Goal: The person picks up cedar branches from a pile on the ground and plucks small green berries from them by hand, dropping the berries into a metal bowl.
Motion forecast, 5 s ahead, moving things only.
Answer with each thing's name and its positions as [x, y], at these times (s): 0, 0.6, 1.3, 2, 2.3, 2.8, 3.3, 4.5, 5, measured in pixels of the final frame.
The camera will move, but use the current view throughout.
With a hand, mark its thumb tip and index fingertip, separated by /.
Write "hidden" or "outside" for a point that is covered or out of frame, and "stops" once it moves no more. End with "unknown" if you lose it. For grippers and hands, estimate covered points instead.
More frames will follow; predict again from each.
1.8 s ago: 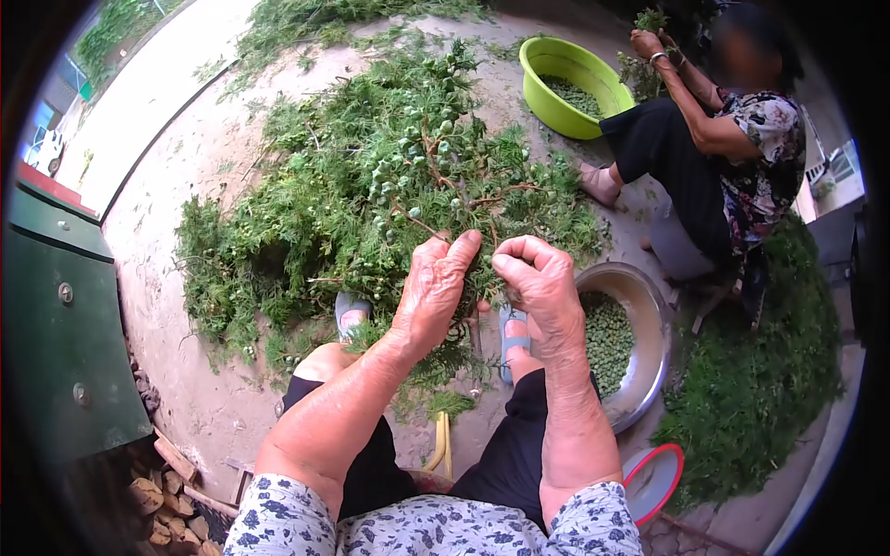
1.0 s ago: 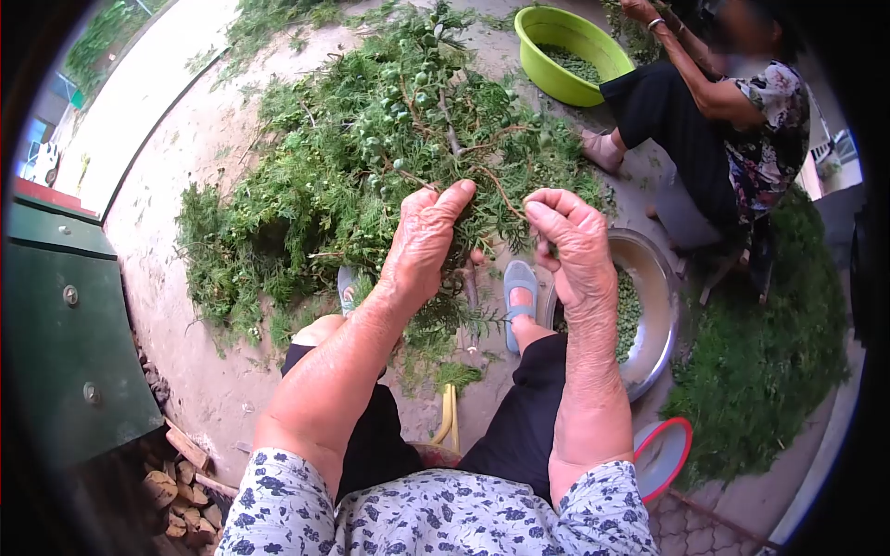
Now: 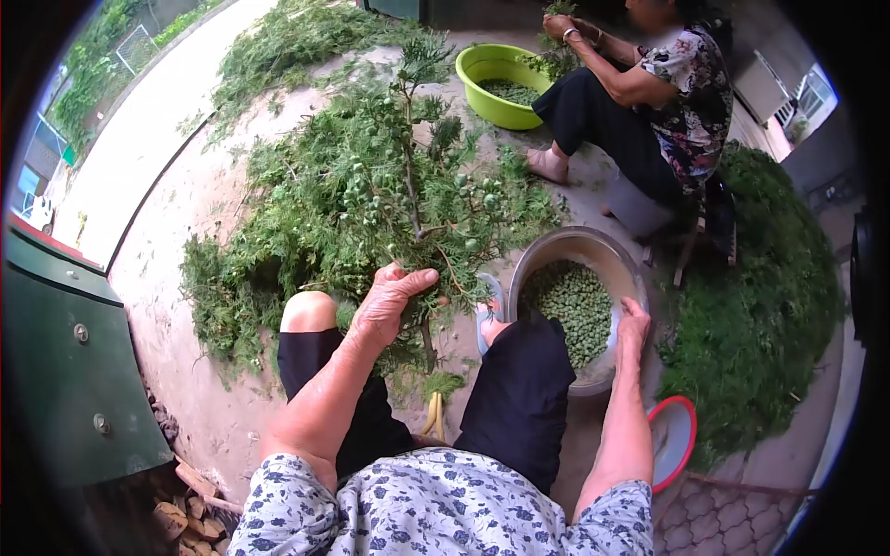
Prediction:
cedar branch with green berries: [417, 211] [393, 283] [384, 288] [427, 288] [439, 289] [425, 299] [430, 298] [434, 289] [439, 301]
metal bowl: [577, 309] [558, 319] stops
left hand: [435, 272]/[438, 269] [410, 345]/[412, 338] [405, 348]/[404, 344] [432, 353]/[429, 354] [438, 352]/[433, 355] [436, 351]/[429, 359] [444, 355]/[437, 366] [446, 354]/[435, 358] [454, 363]/[442, 370]
right hand: [623, 309]/[623, 297] [444, 328]/[458, 314] [511, 332]/[515, 326] [461, 334]/[471, 319] [471, 331]/[478, 332] [555, 348]/[555, 331] [443, 339]/[451, 330] [422, 335]/[433, 325] [481, 319]/[481, 319]

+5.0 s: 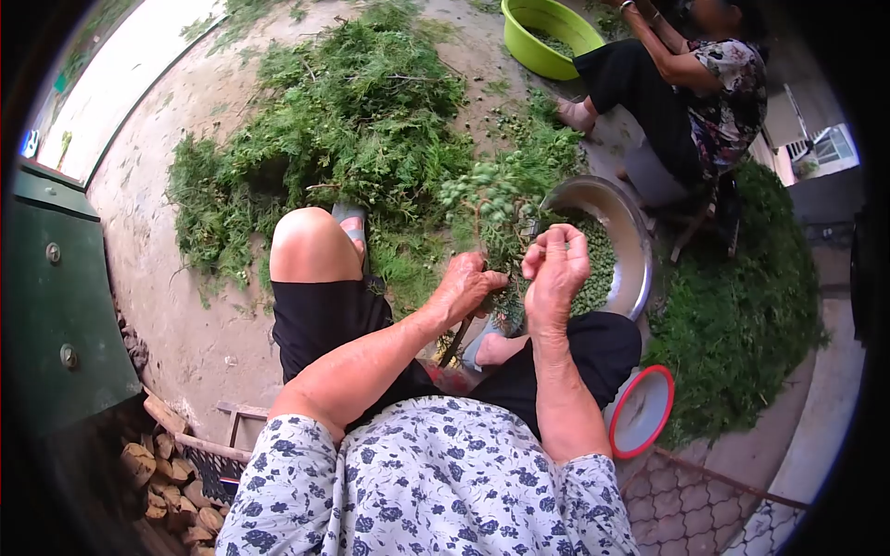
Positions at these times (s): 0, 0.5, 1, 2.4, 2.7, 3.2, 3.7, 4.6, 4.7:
cedar branch with green berries: [501, 206] [500, 202] [513, 200] [509, 172] [512, 180] [512, 184] [512, 188] [502, 187] [502, 187]
left hand: [508, 276]/[490, 283] [508, 276]/[499, 255] [507, 278]/[504, 255] [476, 243]/[487, 249] [478, 231]/[490, 254] [486, 240]/[494, 254] [486, 242]/[493, 263] [476, 243]/[485, 258] [477, 244]/[486, 260]
right hand: [554, 227]/[553, 227] [640, 265]/[649, 255] [551, 260]/[545, 253] [544, 253]/[533, 245] [513, 255]/[512, 240] [495, 242]/[506, 235] [513, 251]/[510, 249] [494, 257]/[497, 244] [494, 255]/[496, 245]

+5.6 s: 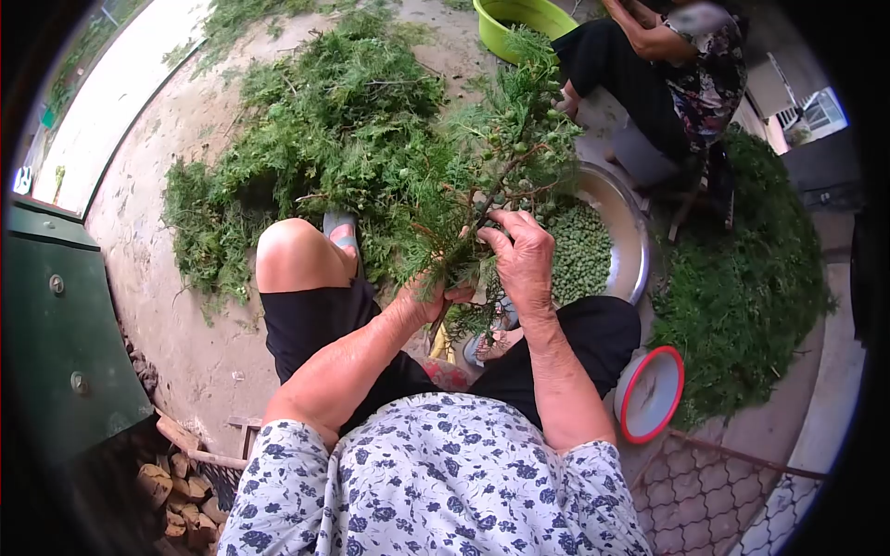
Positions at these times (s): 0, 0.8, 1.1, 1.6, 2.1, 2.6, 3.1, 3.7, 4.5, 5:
cedar branch with green berries: [489, 188] [495, 197] [493, 198] [507, 203] [506, 208] [502, 208] [506, 211] [507, 208] [496, 200] [507, 190]
left hand: [462, 240]/[479, 257] [460, 243]/[485, 258] [460, 237]/[490, 251] [468, 240]/[497, 254] [474, 256]/[498, 270] [472, 258]/[488, 270] [472, 247]/[493, 266] [475, 249]/[484, 272] [455, 238]/[485, 243] [476, 257]/[491, 261]
right hand: [487, 231]/[496, 214] [503, 231]/[509, 221] [594, 223]/[594, 210] [603, 224]/[604, 205] [535, 218]/[536, 207] [502, 244]/[502, 220] [504, 247]/[504, 227] [500, 238]/[504, 229] [617, 237]/[620, 229] [651, 245]/[653, 236]

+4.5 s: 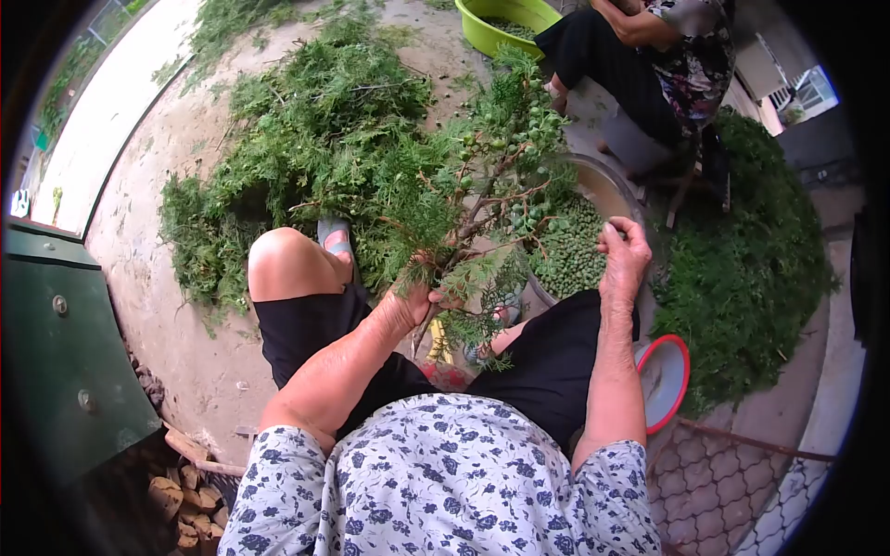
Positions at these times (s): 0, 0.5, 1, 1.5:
cedar branch with green berries: [480, 197] [490, 187] [502, 188] [506, 194]
left hand: [440, 238]/[471, 241] [461, 255]/[478, 259] [478, 276]/[487, 266] [482, 277]/[492, 268]
right hand: [607, 227]/[610, 219] [644, 233]/[646, 224] [491, 200]/[497, 205] [535, 195]/[528, 203]

